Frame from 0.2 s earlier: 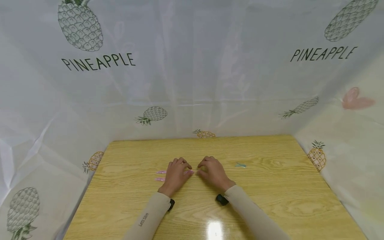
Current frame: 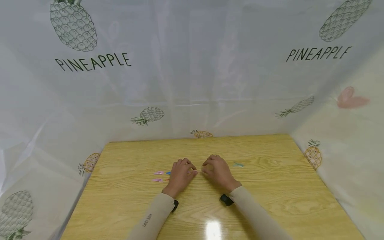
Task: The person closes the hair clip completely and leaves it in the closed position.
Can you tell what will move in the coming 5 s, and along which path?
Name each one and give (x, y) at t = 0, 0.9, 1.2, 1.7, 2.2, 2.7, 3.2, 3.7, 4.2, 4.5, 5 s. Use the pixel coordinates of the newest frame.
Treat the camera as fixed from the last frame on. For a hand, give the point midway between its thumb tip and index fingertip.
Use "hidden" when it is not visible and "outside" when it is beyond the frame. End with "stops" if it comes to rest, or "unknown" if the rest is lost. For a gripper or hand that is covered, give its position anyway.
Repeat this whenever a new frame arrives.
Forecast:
light teal snap hair clip: (239, 165) (239, 165) (240, 164) (240, 165) (240, 165) (237, 164) (236, 165) (231, 165) (221, 169) (216, 172) (209, 176)
left hand: (198, 174) (220, 170) (226, 170) (233, 170) (236, 170) (236, 169) (235, 169) (228, 169) (219, 169) (214, 174) (206, 178)
right hand: (203, 171) (233, 166) (239, 167) (245, 168) (245, 168) (244, 169) (243, 170) (236, 171) (227, 175) (222, 177) (215, 182)

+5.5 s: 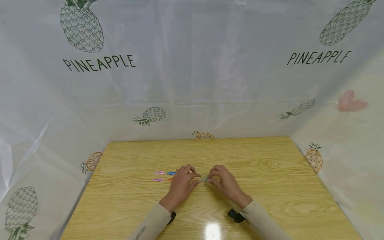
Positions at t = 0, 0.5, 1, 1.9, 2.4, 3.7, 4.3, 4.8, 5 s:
light teal snap hair clip: (205, 179) (201, 180) (200, 180) (198, 185) (198, 188) stops
left hand: (202, 183) (197, 184) (196, 186) (194, 190) (194, 193) stops
right hand: (210, 185) (206, 184) (204, 185) (202, 190) (202, 193) stops

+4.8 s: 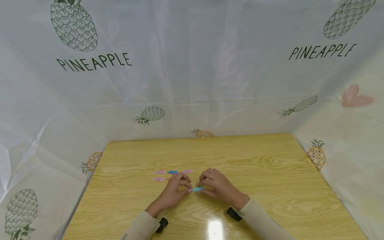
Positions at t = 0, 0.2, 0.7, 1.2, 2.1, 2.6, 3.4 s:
light teal snap hair clip: (197, 189) (197, 189) (197, 187) (193, 185) (186, 179) stops
left hand: (193, 194) (193, 194) (194, 193) (191, 190) (184, 184) stops
right hand: (201, 193) (201, 194) (200, 191) (197, 188) (188, 183) stops

